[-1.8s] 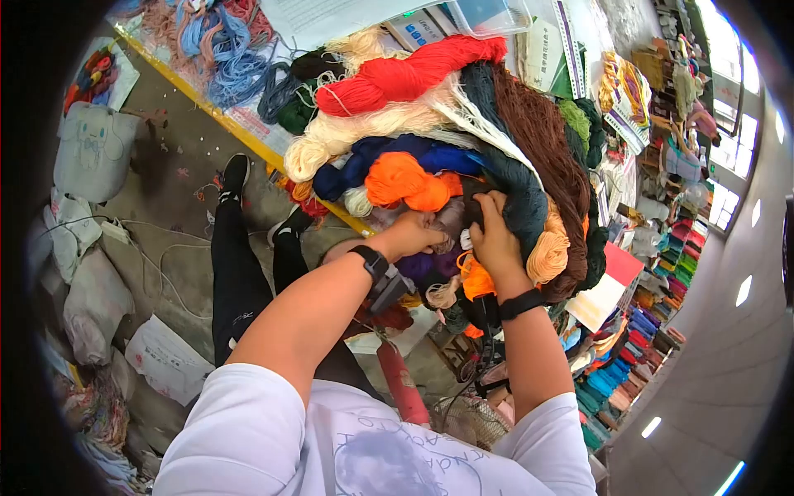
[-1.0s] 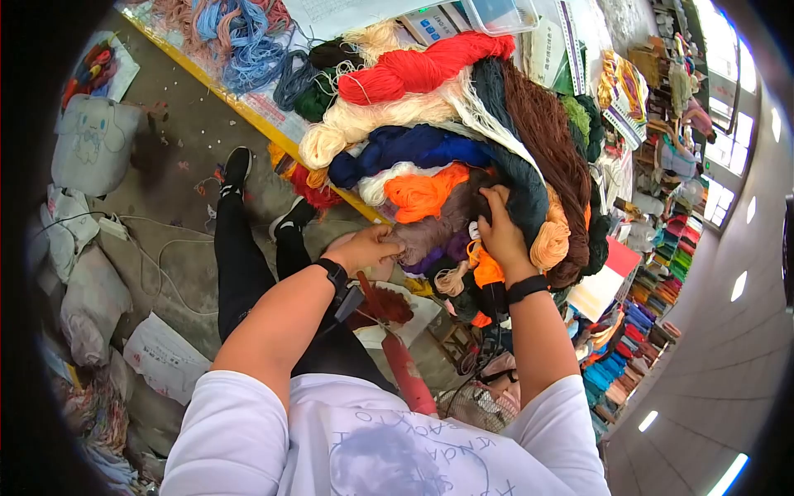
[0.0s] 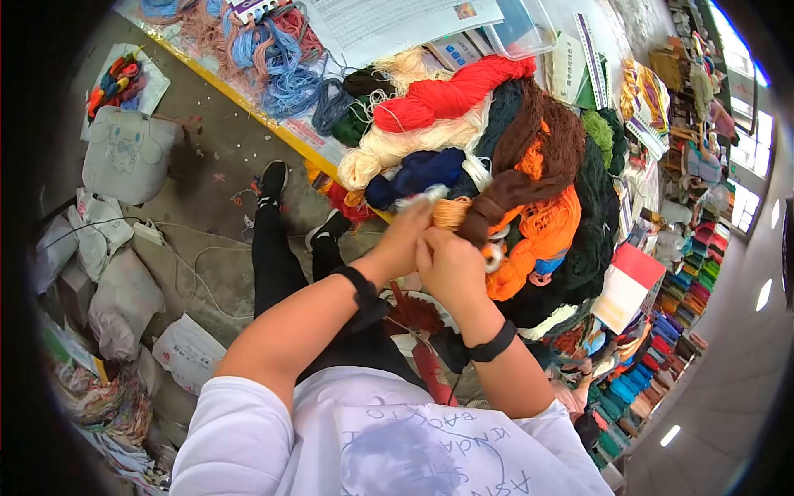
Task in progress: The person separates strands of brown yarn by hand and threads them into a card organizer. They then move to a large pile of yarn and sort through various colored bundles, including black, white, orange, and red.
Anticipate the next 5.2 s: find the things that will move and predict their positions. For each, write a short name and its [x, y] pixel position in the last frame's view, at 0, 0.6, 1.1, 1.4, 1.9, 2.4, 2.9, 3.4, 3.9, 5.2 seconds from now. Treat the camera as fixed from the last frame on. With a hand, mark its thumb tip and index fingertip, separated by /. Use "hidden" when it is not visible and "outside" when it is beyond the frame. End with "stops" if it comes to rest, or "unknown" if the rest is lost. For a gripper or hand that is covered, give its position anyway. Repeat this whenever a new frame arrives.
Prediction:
red yarn skein: [447, 95] [447, 95] [474, 121] [470, 121] [472, 111] [500, 118] [507, 124] stops
cream yarn skein: [407, 143] [411, 141] [412, 128] [410, 126] [420, 101] [440, 122] [446, 120] [465, 153] [440, 151] [442, 141]
brown yarn skein: [533, 161] [513, 142] [526, 147] [526, 145] [531, 122] [541, 120] [545, 136] stops
long orange yarn skein: [543, 229] [546, 193] [553, 189] stops
gray-blue yarn strands: [330, 105] [330, 105] [330, 105] [330, 105] [330, 105] [330, 105] [330, 105] [330, 105] [395, 74] hidden
left hand: [432, 227]/[436, 207] [369, 162]/[361, 127] [441, 216]/[445, 191] [427, 227]/[436, 195] [406, 158]/[412, 127] [430, 203]/[432, 158] [423, 206]/[432, 166] [415, 186]/[424, 158] [365, 90]/[354, 89] unknown
right hand: [423, 248]/[426, 250] [474, 208]/[474, 180] [509, 244]/[499, 222] [506, 238]/[494, 204] [459, 144]/[442, 116] [484, 184]/[484, 139] [442, 113]/[447, 105] [498, 123]/[514, 108] [490, 128]/[497, 109] [407, 279]/[421, 249]

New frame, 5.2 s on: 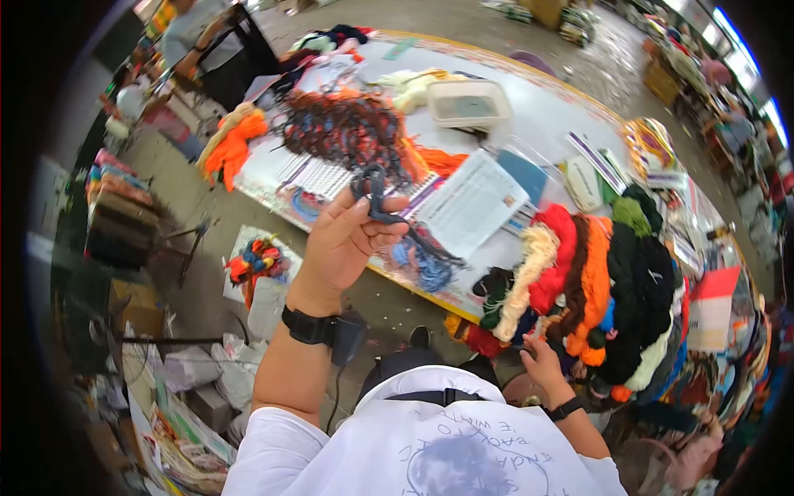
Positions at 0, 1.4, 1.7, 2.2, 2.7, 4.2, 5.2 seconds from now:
gray-blue yarn strands: [376, 198] [164, 231] [259, 255] [462, 268] [525, 249] [541, 379] [646, 282]
left hand: [360, 203]/[377, 186] [174, 243]/[175, 239] [268, 260]/[275, 255] [456, 182]/[463, 178] [539, 221]/[544, 219] [473, 294]/[475, 294] [550, 328]/[548, 326]
right hand: [523, 354]/[526, 337] [344, 290]/[350, 276] [263, 276]/[275, 246] [454, 372]/[450, 368] [472, 336]/[483, 326] [521, 384]/[527, 384] [616, 328]/[618, 332]

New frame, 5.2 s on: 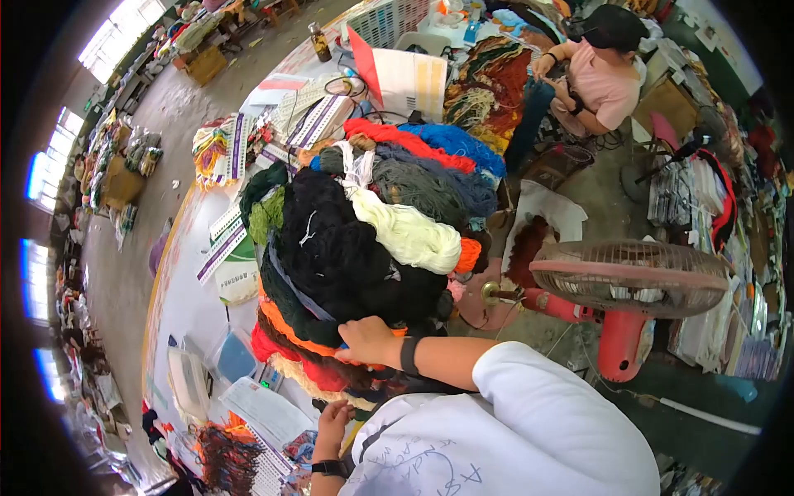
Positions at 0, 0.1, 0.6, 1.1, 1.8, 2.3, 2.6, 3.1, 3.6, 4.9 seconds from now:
gray-blue yarn strands: [295, 288] [297, 291] [302, 294] [291, 277] [387, 167] [399, 170] [401, 170] [413, 171] [413, 171] hidden
pale yellow-white yarn skein: [407, 233] [407, 233] [407, 233] [407, 233] [407, 233] [407, 233] [407, 233] [407, 233] [411, 237] [434, 252]
gray-green yarn skein: [419, 188] [419, 188] [419, 188] [419, 188] [419, 188] [419, 188] [419, 188] [419, 188] [419, 188] [392, 196]
left hand: [345, 408]/[347, 402] [341, 405]/[342, 398] [337, 399]/[339, 392] [338, 417]/[339, 411] [350, 412]/[353, 407] [347, 403]/[350, 398] [347, 406]/[349, 401] [312, 334]/[298, 314] [349, 327]/[331, 294] [350, 332]/[333, 297]
right hand: [341, 352]/[350, 340] [342, 341]/[348, 332] [346, 337]/[348, 321] [321, 294]/[331, 289] [483, 201]/[482, 199] [487, 226]/[484, 223] [494, 223]/[493, 222] [469, 245]/[475, 251] [444, 276]/[449, 271] [380, 236]/[382, 223]

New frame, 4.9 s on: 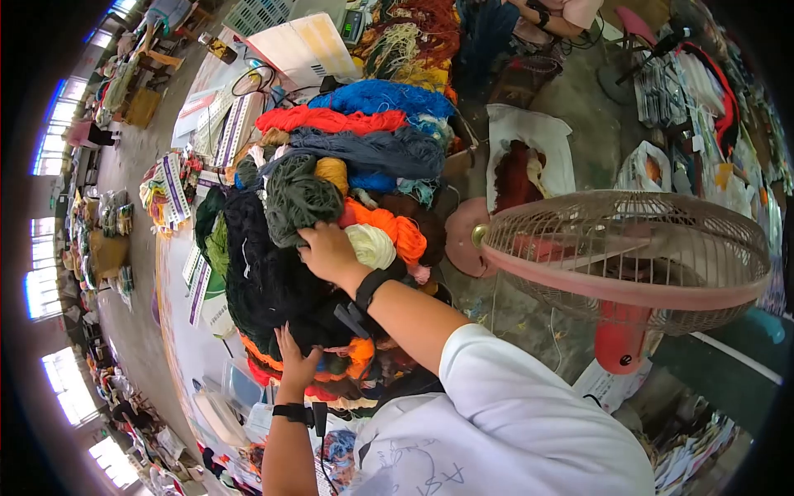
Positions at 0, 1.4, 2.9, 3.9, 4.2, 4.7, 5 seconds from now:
pale yellow-white yarn skein: [370, 247] [276, 227] [227, 295] [310, 235] stops
gray-green yarn skein: [301, 201] [318, 168] stops
black yarn skein: [263, 279] [301, 298] [265, 313] [255, 286] [230, 307] [242, 303] [253, 306]
second black yarn skein: [350, 300] [350, 300] [350, 300] [364, 254] [249, 269] [285, 297] [332, 323]
pale pink yarn skein: hidden [351, 296] [351, 296] [351, 296] [211, 294] [234, 291] [234, 291]
left hand: [317, 350]/[289, 321] [290, 271]/[288, 243] [345, 358]/[301, 316] [237, 331]/[243, 320] [203, 327]/[209, 313] [210, 329]/[217, 316] [228, 330]/[235, 316]
right hand: [302, 250]/[302, 234] [414, 281]/[415, 270] [249, 283]/[228, 262] [325, 325]/[287, 301] [238, 276]/[220, 269] [305, 311]/[283, 291] [331, 309]/[319, 301]

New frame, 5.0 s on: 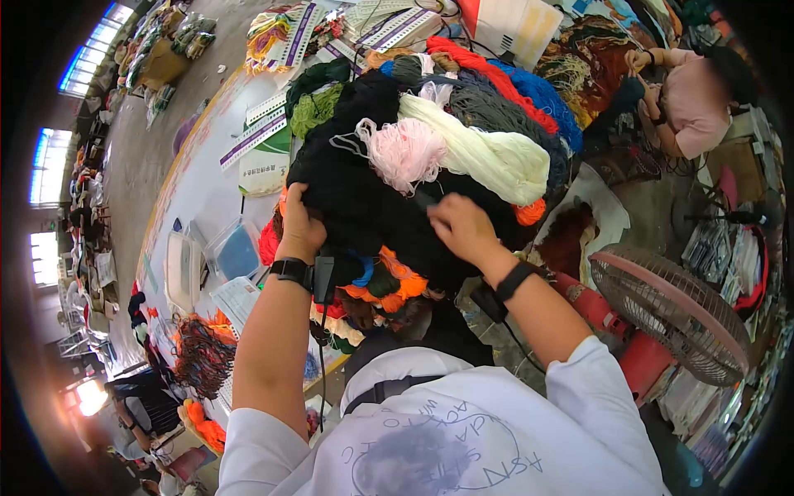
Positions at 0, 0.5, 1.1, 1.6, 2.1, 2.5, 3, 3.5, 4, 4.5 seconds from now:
long orange yarn skein: [397, 285] [397, 285] [397, 285] [397, 285] [397, 285] [397, 285] [397, 285] [397, 285] [397, 285] [318, 243]
black yarn skein: [333, 180] [313, 168] [350, 171] [350, 171] [300, 200] [300, 219] [276, 222] [310, 208] [324, 184] [329, 226]
second black yarn skein: [428, 242] [428, 242] [420, 186] [398, 165] [433, 180] [408, 173] [408, 173] [408, 173] [379, 157] [374, 204]
pale pink yarn skein: [402, 151] [409, 206] [424, 243] stops
pale mint yarn skein: hidden hidden hidden hidden [345, 210] [339, 220] [323, 143] [414, 275] [414, 275] hidden
dark green yarn skein: [338, 263] [338, 263] [338, 263] [338, 263] [338, 263] [338, 263] [338, 263] [338, 263] [290, 228] [295, 235]
left hand: [305, 183]/[319, 175] [258, 198]/[275, 181] [414, 253]/[415, 212] [382, 259]/[363, 220] [274, 254]/[282, 236] [287, 269]/[294, 249] [247, 261]/[258, 240] [341, 277]/[327, 250] [304, 271]/[294, 259] [373, 330]/[370, 311]
right hand: [436, 229]/[430, 215] [418, 236]/[421, 216] [454, 196]/[457, 182] [417, 186]/[410, 161] [465, 178]/[460, 158] [368, 219]/[345, 195] [322, 154]/[319, 141] [410, 232]/[400, 223] [377, 219]/[366, 203] [337, 298]/[312, 288]

